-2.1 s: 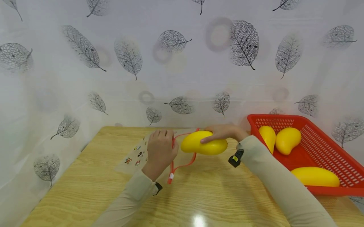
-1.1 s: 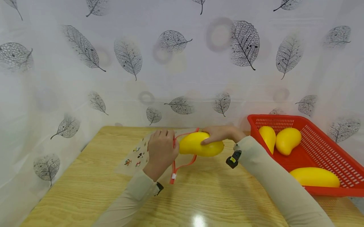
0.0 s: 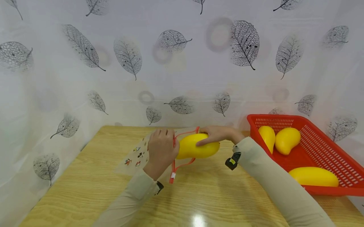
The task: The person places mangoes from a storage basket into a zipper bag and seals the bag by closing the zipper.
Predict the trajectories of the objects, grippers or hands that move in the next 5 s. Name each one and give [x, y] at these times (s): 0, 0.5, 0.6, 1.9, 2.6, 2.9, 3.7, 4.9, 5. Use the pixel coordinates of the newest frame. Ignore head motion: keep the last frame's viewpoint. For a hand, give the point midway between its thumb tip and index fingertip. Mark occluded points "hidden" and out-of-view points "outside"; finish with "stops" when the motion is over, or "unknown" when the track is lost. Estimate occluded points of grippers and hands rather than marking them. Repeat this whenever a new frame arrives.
clear zipper bag with red zip: [158, 153] [157, 155] [157, 155] [155, 154] [171, 144] [169, 140] [170, 148] [165, 152] [165, 152]
yellow mango: [197, 146] [195, 149] [195, 149] [180, 162] [179, 152] [163, 146] [153, 155] stops
left hand: [173, 137] [173, 137] [174, 137] [173, 137] [161, 126] [154, 119] [169, 135] [173, 136] [173, 136]
right hand: [197, 143] [196, 143] [196, 143] [189, 149] [188, 130] [185, 121] [188, 124] [192, 128] [193, 128]

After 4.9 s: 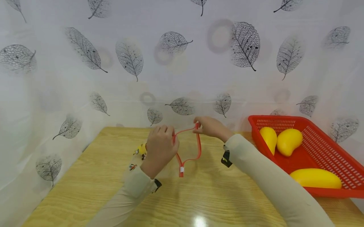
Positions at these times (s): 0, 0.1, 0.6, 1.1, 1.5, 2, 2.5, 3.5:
right hand: [193, 128] [194, 129] [199, 126] [212, 120] [226, 115] [244, 114] [257, 118] [270, 121]

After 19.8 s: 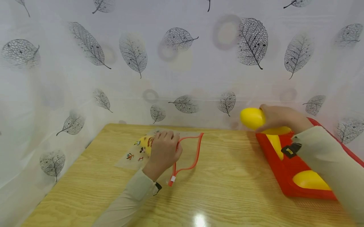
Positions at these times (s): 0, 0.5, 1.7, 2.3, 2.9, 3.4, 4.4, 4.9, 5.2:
yellow mango: [264, 121] [248, 125] [227, 135] [215, 142] [205, 148] [198, 153] [191, 157] [191, 159] [188, 156]
right hand: [257, 123] [242, 127] [224, 136] [213, 143] [204, 149] [198, 153] [191, 159] [194, 158] [188, 157]

